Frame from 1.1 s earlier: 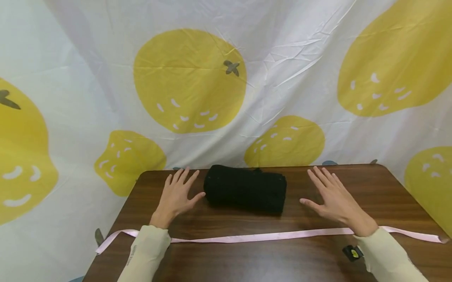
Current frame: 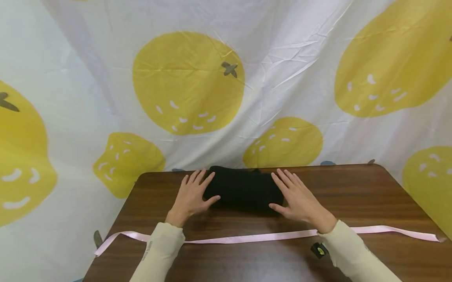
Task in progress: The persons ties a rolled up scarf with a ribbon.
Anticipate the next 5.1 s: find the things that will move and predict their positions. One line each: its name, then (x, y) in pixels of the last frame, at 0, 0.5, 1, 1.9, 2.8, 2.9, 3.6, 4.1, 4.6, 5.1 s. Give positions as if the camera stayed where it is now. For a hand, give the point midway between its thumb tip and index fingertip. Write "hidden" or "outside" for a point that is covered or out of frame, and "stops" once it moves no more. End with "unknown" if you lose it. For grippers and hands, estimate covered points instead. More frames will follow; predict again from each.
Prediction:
left hand: (220, 182) (227, 182) (235, 181) (234, 186) (233, 182) stops
right hand: (271, 187) (260, 190) (256, 193) (257, 194) (259, 187) (260, 186) (263, 180) stops

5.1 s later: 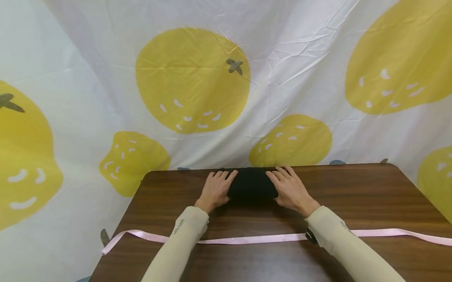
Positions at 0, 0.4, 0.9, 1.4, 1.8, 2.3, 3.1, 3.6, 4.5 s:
black rolled-up scarf: (251, 183) (252, 184) (254, 184) (256, 183) (257, 184) (261, 188) (264, 198) (267, 205) (271, 218)
left hand: (236, 182) (235, 181) (234, 182) (235, 179) (234, 177) (236, 177) (244, 183) (250, 187) (255, 193)
right hand: (270, 183) (271, 184) (274, 184) (278, 187) (281, 186) (279, 191) (276, 215) (275, 227) (272, 245)

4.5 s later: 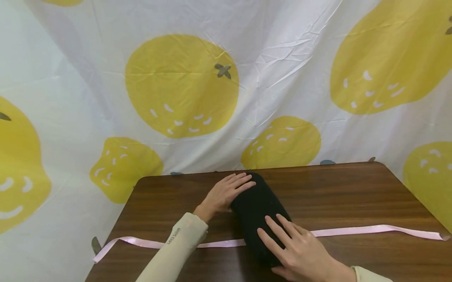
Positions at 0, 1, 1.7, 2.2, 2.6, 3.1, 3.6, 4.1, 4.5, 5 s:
black rolled-up scarf: (262, 218) (265, 230) (263, 231) (263, 231) stops
left hand: (247, 195) (252, 202) (251, 207) stops
right hand: (263, 245) (257, 253) (251, 258) (248, 263) (246, 265) (244, 265) (248, 258) (271, 214) (285, 201) (293, 207)

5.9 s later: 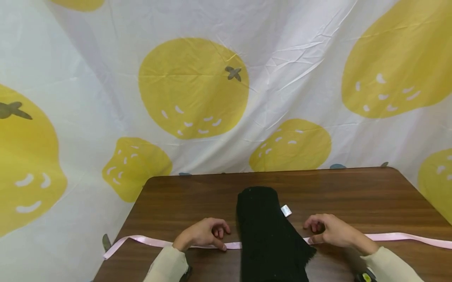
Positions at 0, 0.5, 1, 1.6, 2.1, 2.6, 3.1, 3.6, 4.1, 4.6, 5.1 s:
pink ribbon: (236, 245) (236, 245) (236, 247) (237, 242) (236, 239) (236, 239) (236, 237) (236, 235) (236, 232) (236, 227) (237, 223)
left hand: (230, 235) (229, 238) (227, 242) (231, 235) (230, 232) (228, 231) (225, 228) (228, 224) (229, 218) (233, 214) (236, 211)
right hand: (303, 230) (306, 231) (307, 232) (304, 228) (306, 228) (306, 222) (309, 227) (314, 228) (315, 225) (311, 222) (304, 220)

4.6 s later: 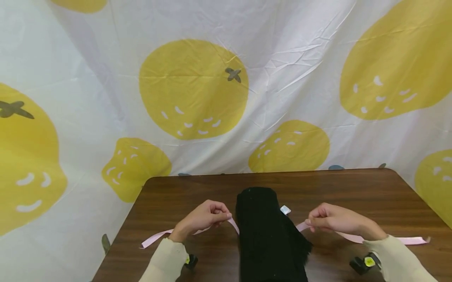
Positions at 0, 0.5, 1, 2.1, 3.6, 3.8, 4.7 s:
pink ribbon: (235, 226) (236, 223) (238, 219) (243, 221) (253, 216) (253, 215) (255, 209)
left hand: (232, 214) (235, 211) (239, 207) (249, 206) (261, 205) (261, 204) (257, 201)
right hand: (309, 222) (303, 220) (296, 218) (281, 212) (258, 208) stops

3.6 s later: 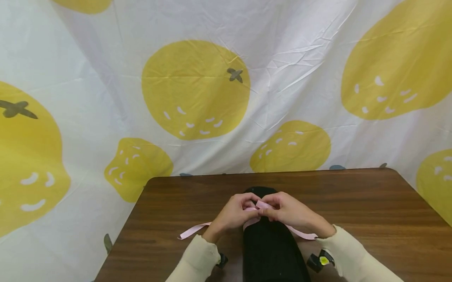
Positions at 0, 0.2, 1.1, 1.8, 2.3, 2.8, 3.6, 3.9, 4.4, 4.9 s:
pink ribbon: (255, 215) (255, 214) (257, 209) (256, 209) (258, 208) stops
left hand: (263, 205) (263, 204) (259, 201) (255, 198) (252, 194) (252, 192) (246, 187) (244, 186) (239, 184) (235, 183)
right hand: (260, 208) (258, 208) (258, 210) (260, 205) (262, 204) (264, 200) (269, 195) (270, 192) (273, 186) (281, 182)

